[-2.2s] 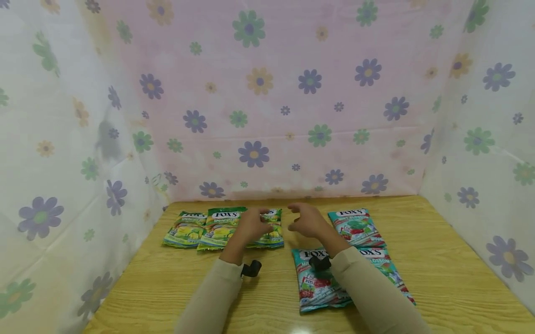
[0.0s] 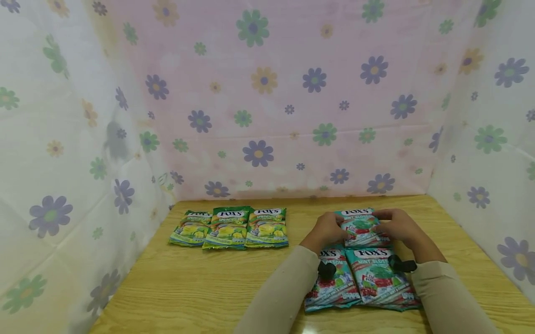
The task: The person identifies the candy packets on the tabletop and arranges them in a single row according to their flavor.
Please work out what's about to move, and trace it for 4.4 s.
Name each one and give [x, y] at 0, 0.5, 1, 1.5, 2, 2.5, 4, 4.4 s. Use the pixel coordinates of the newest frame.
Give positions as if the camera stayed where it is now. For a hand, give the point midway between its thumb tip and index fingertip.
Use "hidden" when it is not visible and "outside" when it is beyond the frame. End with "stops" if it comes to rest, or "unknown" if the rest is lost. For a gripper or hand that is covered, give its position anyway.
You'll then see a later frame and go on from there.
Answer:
teal Fox's mint candy packet: [362, 227] [361, 226] [357, 221] [345, 217] [330, 216] [318, 217] [307, 225] [307, 226]
left hand: [343, 228] [343, 226] [338, 220] [325, 214] [312, 214] [300, 215] [291, 223] [291, 224]
right hand: [366, 221] [367, 218] [362, 213] [351, 209] [338, 208] [326, 209] [314, 219] [314, 220]

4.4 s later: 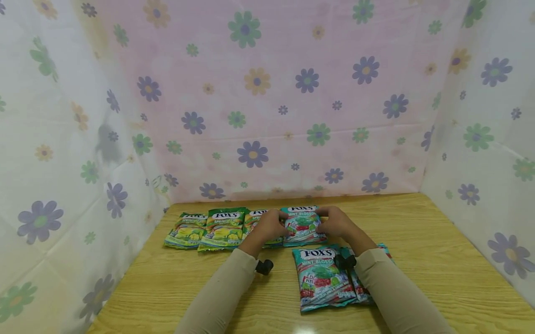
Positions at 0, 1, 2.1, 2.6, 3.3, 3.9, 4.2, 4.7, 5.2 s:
teal Fox's mint candy packet: [324, 277] [324, 277] [324, 277] [324, 277] [324, 276] [324, 276] [323, 275] [322, 271] [325, 256]
left hand: [287, 224] [288, 225] [290, 241] [291, 251] [299, 265] [299, 267] [299, 267] [300, 261] [303, 248]
right hand: [310, 219] [312, 221] [334, 239] [341, 249] [332, 262] [329, 269] [330, 268] [329, 261] [333, 247]

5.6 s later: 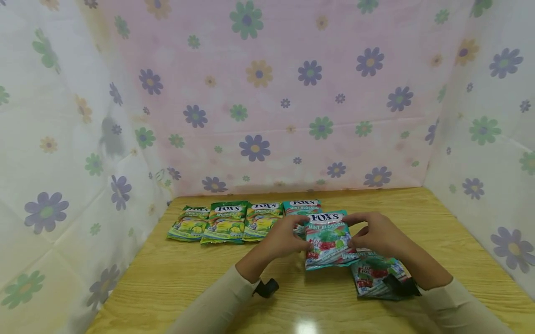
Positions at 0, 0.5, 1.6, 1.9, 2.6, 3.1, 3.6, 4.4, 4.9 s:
teal Fox's mint candy packet: [329, 240] [332, 226] [338, 210] [340, 210] [342, 214] stops
left hand: [308, 233] [310, 220] [317, 205] [320, 205] [323, 211] [322, 213] stops
right hand: [339, 230] [341, 217] [348, 203] [350, 202] [351, 206] [349, 209] [348, 214] stops

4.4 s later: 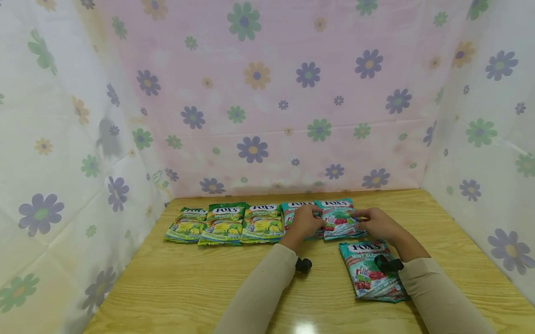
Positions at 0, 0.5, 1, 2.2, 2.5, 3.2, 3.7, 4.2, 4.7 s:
left hand: [320, 217] [321, 217] [321, 219] [323, 234] [329, 244] [341, 256] [351, 264] [352, 266] [353, 262]
right hand: [346, 219] [347, 218] [348, 217] [379, 229] [386, 235] [382, 246] [381, 255] stops

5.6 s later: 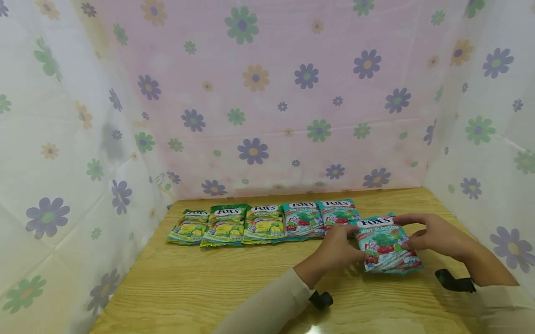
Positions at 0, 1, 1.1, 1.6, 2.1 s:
teal Fox's mint candy packet: [385, 244] [381, 214] stops
left hand: [361, 242] [360, 216] [359, 214] [361, 215] [364, 218]
right hand: [393, 229] [388, 203] [389, 202] [389, 204] [390, 209]

